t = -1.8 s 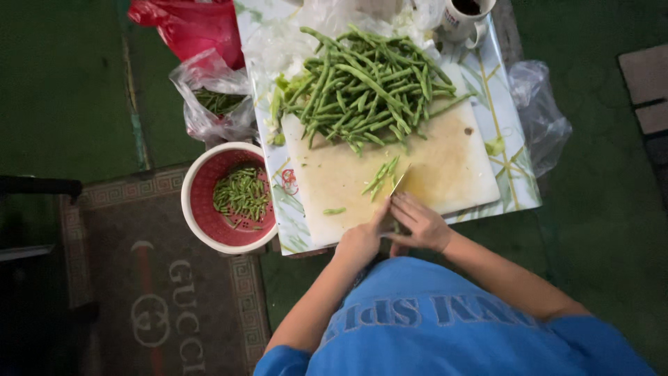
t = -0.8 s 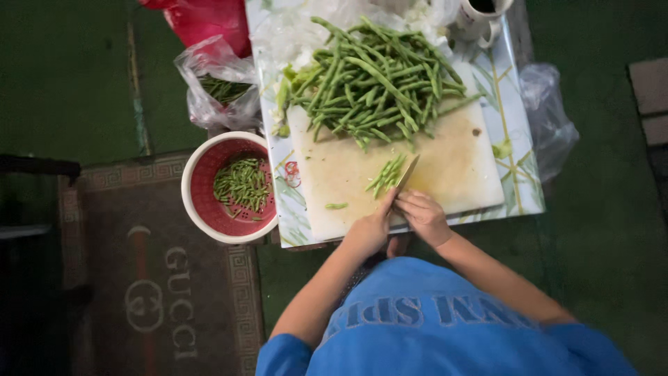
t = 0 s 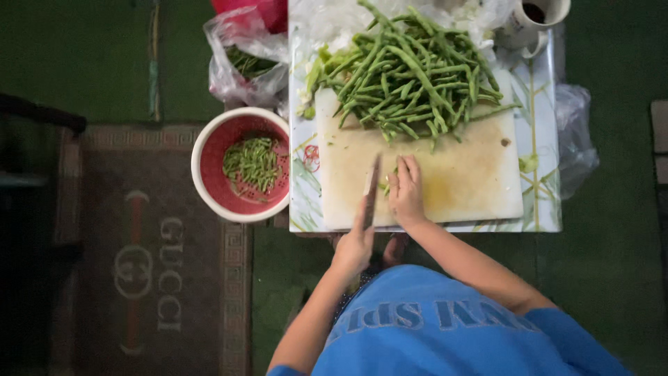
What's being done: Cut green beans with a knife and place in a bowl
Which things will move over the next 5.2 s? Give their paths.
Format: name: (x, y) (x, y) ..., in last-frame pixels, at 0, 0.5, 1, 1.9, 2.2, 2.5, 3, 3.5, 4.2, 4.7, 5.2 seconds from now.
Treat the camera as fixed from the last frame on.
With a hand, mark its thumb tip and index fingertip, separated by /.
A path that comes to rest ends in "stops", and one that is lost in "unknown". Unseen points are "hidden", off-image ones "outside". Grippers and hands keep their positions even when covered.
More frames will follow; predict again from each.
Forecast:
kitchen knife with yellow handle: (371, 204) (381, 207) (228, 222) (303, 191) (371, 200) (399, 210) (409, 196) (413, 193) (399, 215) (400, 205) (406, 204)
bunch of sliced green beans: (389, 186) (309, 173) (234, 161) hidden hidden hidden hidden hidden hidden hidden hidden
green bean: hidden hidden hidden (437, 114) (419, 189) (412, 203) (410, 202) (413, 200) hidden hidden hidden
green bean: hidden hidden hidden hidden hidden hidden hidden hidden hidden (440, 121) (416, 206)
left hand: (376, 228)/(366, 197) (384, 225)/(382, 199) (242, 237)/(213, 215) (308, 213)/(294, 184) (370, 232)/(364, 198) (386, 244)/(393, 214) (394, 228)/(405, 197) (397, 223)/(409, 193) (394, 246)/(395, 215) (398, 228)/(395, 195) (386, 242)/(399, 210)
right hand: (391, 172)/(398, 157) (390, 173)/(393, 156) (241, 144)/(237, 138) (428, 125)/(436, 85) (409, 196)/(409, 187) (402, 228)/(410, 198) (398, 228)/(412, 200) (407, 217)/(413, 201) (428, 142)/(424, 137) (443, 125)/(448, 107) (409, 218)/(413, 195)

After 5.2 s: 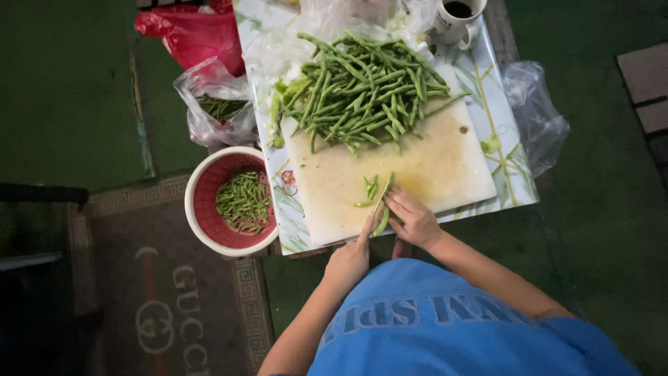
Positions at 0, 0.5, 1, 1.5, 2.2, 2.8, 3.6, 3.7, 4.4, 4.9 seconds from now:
kitchen knife with yellow handle: (377, 207) (378, 209) (383, 208) (384, 207) (390, 193) (370, 210) (340, 213) (302, 221) (220, 219) (346, 202)
left hand: (365, 247)/(372, 214) (363, 244)/(373, 209) (367, 247)/(377, 216) (368, 253)/(378, 217) (380, 223)/(387, 192) (370, 231)/(365, 202) (348, 229)/(339, 204) (311, 233)/(304, 211) (233, 233)/(206, 214) (349, 232)/(339, 200)
right hand: (382, 220)/(381, 197) (387, 214)/(384, 200) (391, 215)/(387, 202) (388, 219)/(387, 203) (384, 221)/(389, 207) (393, 202)/(393, 195) (334, 184)/(331, 167) (294, 185)/(289, 168) (320, 101)/(324, 106) (392, 215)/(378, 201)

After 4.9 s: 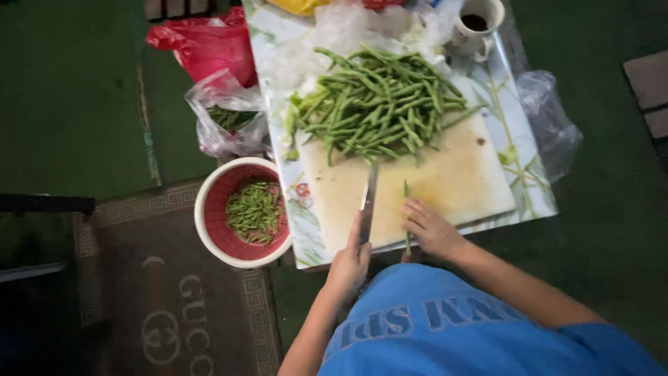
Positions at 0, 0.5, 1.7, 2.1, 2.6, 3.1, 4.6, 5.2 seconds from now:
kitchen knife with yellow handle: (366, 214) (402, 217) (401, 229) (399, 214) (402, 215) (403, 215) (214, 252) (214, 237)
left hand: (371, 246)/(360, 213) (393, 260)/(397, 225) (386, 274)/(395, 238) (392, 248)/(394, 217) (394, 243)/(398, 212) (392, 251)/(399, 219) (229, 270)/(208, 247) (227, 256)/(207, 236)
right hand: (412, 226)/(398, 213) (415, 231)/(405, 215) (405, 242)/(407, 223) (402, 237)/(406, 217) (406, 233)/(406, 220) (411, 225)/(408, 218) (296, 198)/(286, 191) (300, 181)/(293, 177)

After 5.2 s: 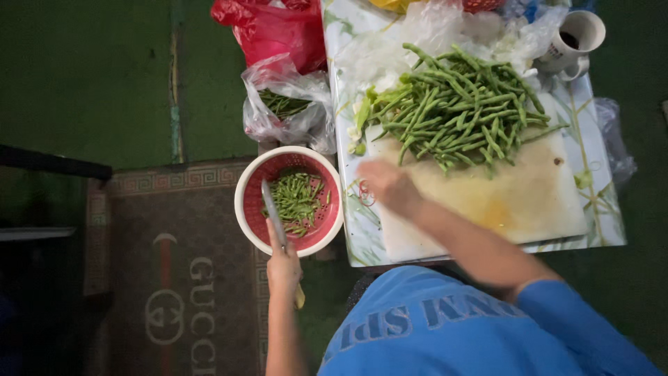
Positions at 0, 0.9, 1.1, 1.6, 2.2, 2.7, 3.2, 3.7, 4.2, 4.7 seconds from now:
kitchen knife with yellow handle: (277, 225) (403, 224) (460, 230) (476, 233) (481, 232) (482, 234) (480, 251) (477, 242) (481, 235) (484, 233)
green bean: hidden (492, 187) (485, 221) (493, 222) (489, 222) (491, 219) hidden hidden hidden hidden
green bean: hidden hidden hidden hidden hidden hidden hidden (544, 177) (499, 232) (497, 234)
left hand: (289, 246)/(268, 222) (415, 252)/(397, 220) (456, 258)/(456, 227) (460, 281)/(468, 247) (464, 277)/(473, 242) (469, 276)/(475, 242) (471, 277)/(468, 246) (478, 267)/(472, 235) (470, 275)/(474, 246) (471, 271)/(478, 238)
right hand: (370, 178)/(363, 174) (489, 191)/(482, 182) (481, 243)/(476, 228) (482, 255)/(489, 226) (484, 248)/(486, 229) (487, 236)/(484, 229) (488, 140)/(486, 125) (528, 192)/(529, 183) (496, 244)/(491, 228) (494, 248)/(492, 231)

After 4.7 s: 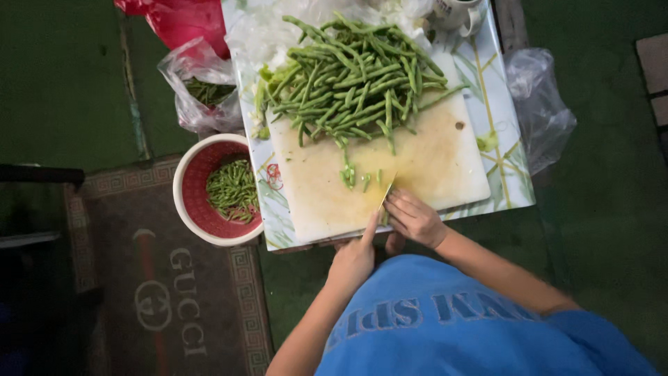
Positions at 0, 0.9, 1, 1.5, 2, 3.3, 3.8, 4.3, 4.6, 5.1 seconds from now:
kitchen knife with yellow handle: (381, 207) (378, 213) (381, 200) (340, 212) (309, 225) (309, 209) (370, 207) (374, 206) (369, 214) (373, 207)
bunch of sliced green beans: (359, 179) (359, 179) (359, 179) (329, 181) hidden hidden hidden hidden hidden hidden
green bean: hidden hidden hidden hidden hidden (372, 167) (376, 202) (387, 192) (386, 202) (387, 203)
left hand: (369, 246)/(376, 213) (370, 248)/(375, 216) (375, 234)/(378, 202) (345, 230)/(329, 203) (314, 241)/(308, 212) (313, 237)/(306, 204) (350, 253)/(360, 220) (359, 232)/(372, 198) (347, 251)/(363, 217) (354, 245)/(367, 213)
right hand: (384, 222)/(383, 205) (385, 210)/(382, 203) (385, 209)/(382, 204) (335, 182)/(350, 154) (308, 178)/(301, 165) (365, 190)/(364, 183) (370, 226)/(370, 206) (369, 222)/(376, 200) (371, 236)/(379, 211) (371, 239)/(382, 195)

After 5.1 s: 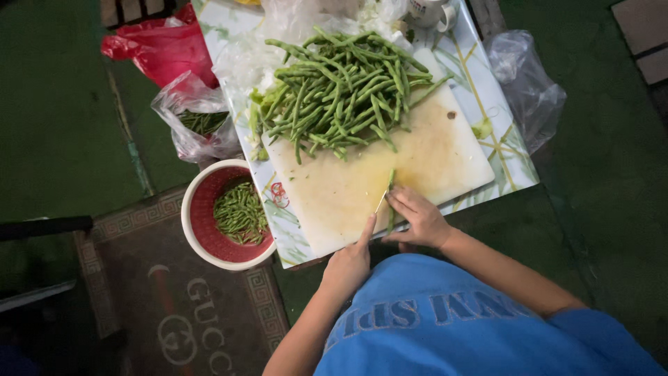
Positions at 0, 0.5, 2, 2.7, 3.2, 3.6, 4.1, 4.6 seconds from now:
kitchen knife with yellow handle: (378, 209) (384, 211) (366, 210) (367, 209) (388, 198) (391, 193) (389, 197) (370, 204)
left hand: (366, 249)/(373, 215) (375, 246)/(379, 215) (371, 238)/(366, 206) (370, 239)/(364, 208) (386, 225)/(389, 204) (388, 223)/(390, 191) (386, 226)/(386, 191) (372, 235)/(371, 202)
right hand: (381, 241)/(385, 196) (385, 236)/(389, 201) (385, 195)/(383, 187) (399, 217)/(388, 208) (394, 236)/(390, 214) (392, 232)/(391, 211) (393, 220)/(391, 209) (380, 201)/(378, 197)

